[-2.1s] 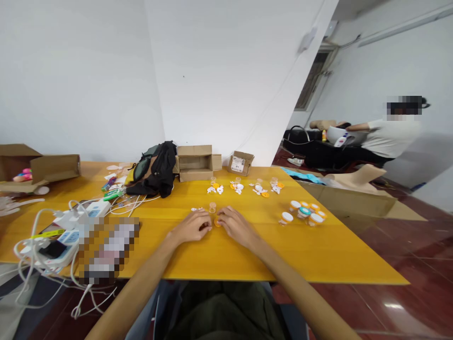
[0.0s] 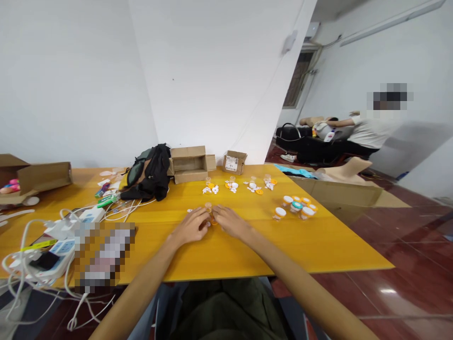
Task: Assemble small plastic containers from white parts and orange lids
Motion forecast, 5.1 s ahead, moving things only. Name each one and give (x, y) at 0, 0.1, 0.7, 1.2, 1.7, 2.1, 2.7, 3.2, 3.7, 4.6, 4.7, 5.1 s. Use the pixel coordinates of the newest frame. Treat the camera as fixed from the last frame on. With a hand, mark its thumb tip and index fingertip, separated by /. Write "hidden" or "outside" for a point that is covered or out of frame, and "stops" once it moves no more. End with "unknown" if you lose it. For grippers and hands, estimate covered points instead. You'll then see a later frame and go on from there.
left hand: (205, 225)/(211, 225) (207, 225)/(212, 226) (209, 225)/(212, 226) (209, 225)/(215, 226) (212, 225)/(214, 227) (209, 224)/(211, 225) (207, 226)/(209, 225) (208, 225)/(211, 226) (212, 226)/(213, 229) (215, 230)/(218, 228) (215, 230)/(218, 229) (217, 232)/(220, 232)
right hand: (216, 218)/(208, 219) (217, 218)/(208, 219) (219, 218)/(212, 221) (218, 218)/(214, 222) (222, 216)/(220, 220) (223, 217)/(222, 221) (218, 221)/(217, 224) (220, 221)/(218, 225) (233, 223)/(230, 225) (229, 226)/(224, 228) stops

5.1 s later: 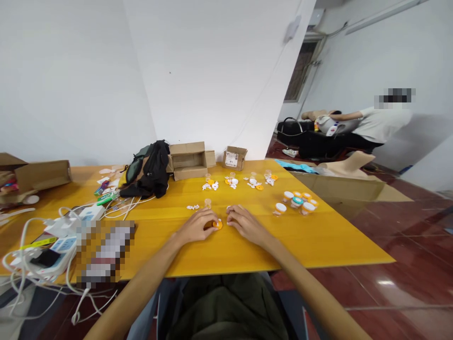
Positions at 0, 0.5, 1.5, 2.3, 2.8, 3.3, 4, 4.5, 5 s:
small white plastic part: (228, 223) (220, 224) (219, 225) (218, 226) (217, 224) (217, 222) hidden hidden hidden
right hand: (228, 220)/(227, 225) (221, 221)/(220, 226) (224, 227)/(215, 229) (224, 220)/(220, 226) (226, 220)/(222, 225) (225, 219)/(224, 224) (222, 220)/(219, 226) (225, 221)/(217, 225) (231, 214)/(226, 214)

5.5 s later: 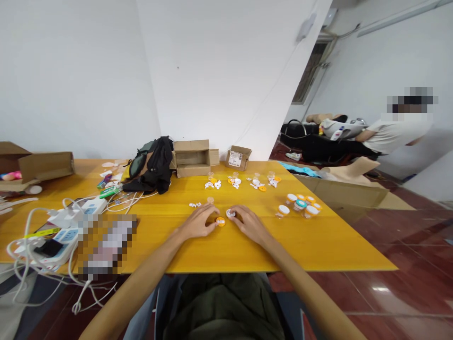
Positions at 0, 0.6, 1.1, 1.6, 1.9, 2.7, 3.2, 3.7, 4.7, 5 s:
left hand: (215, 223)/(219, 218) (207, 216)/(214, 212) (193, 214)/(197, 215) (194, 213)/(194, 220) (194, 213)/(195, 219) (209, 215)/(211, 220) (220, 220)/(221, 225) (219, 221)/(221, 225) (220, 224)/(221, 223) (219, 225)/(219, 222)
right hand: (230, 216)/(227, 216) (228, 212)/(227, 216) (231, 211)/(231, 215) (232, 213)/(229, 216) (232, 213)/(229, 216) (227, 220)/(220, 217) (221, 224)/(218, 220) (221, 224)/(218, 221) (225, 221)/(221, 225) (222, 221)/(218, 226)

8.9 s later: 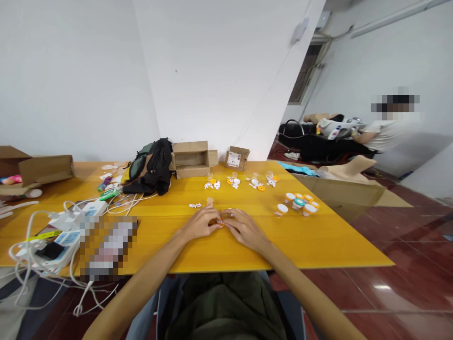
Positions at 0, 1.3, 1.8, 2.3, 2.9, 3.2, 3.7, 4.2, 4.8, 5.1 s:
white round cap: (229, 212) (229, 212) (231, 212) (229, 212) (224, 215) (221, 219) stops
left hand: (222, 226)/(221, 227) (222, 225)/(221, 227) (219, 226)/(220, 222) (219, 227)/(220, 221) stops
right hand: (226, 225)/(217, 224) (229, 220)/(221, 220) (230, 213)/(227, 215) (230, 208)/(228, 216) (225, 216)/(225, 218) (223, 219)/(221, 222) (222, 221)/(218, 226) stops

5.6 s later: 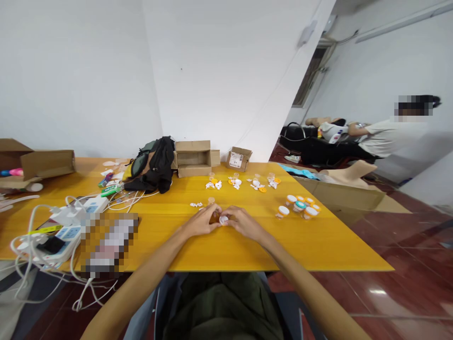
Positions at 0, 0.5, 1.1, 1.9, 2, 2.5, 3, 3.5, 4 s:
white round cap: (224, 220) (223, 219) (219, 218) (212, 215) (212, 215) (216, 211) stops
left hand: (220, 224)/(221, 218) (219, 224)/(220, 218) (219, 224)/(219, 217) (211, 221)/(216, 216) (211, 220)/(216, 217) (219, 215)/(219, 208) stops
right hand: (223, 222)/(219, 223) (223, 220)/(218, 221) (223, 215)/(221, 216) (221, 214)/(217, 214) (221, 213)/(217, 214) (220, 214)/(218, 212) (220, 216)/(220, 210) (222, 214)/(218, 209) (222, 213)/(218, 209)

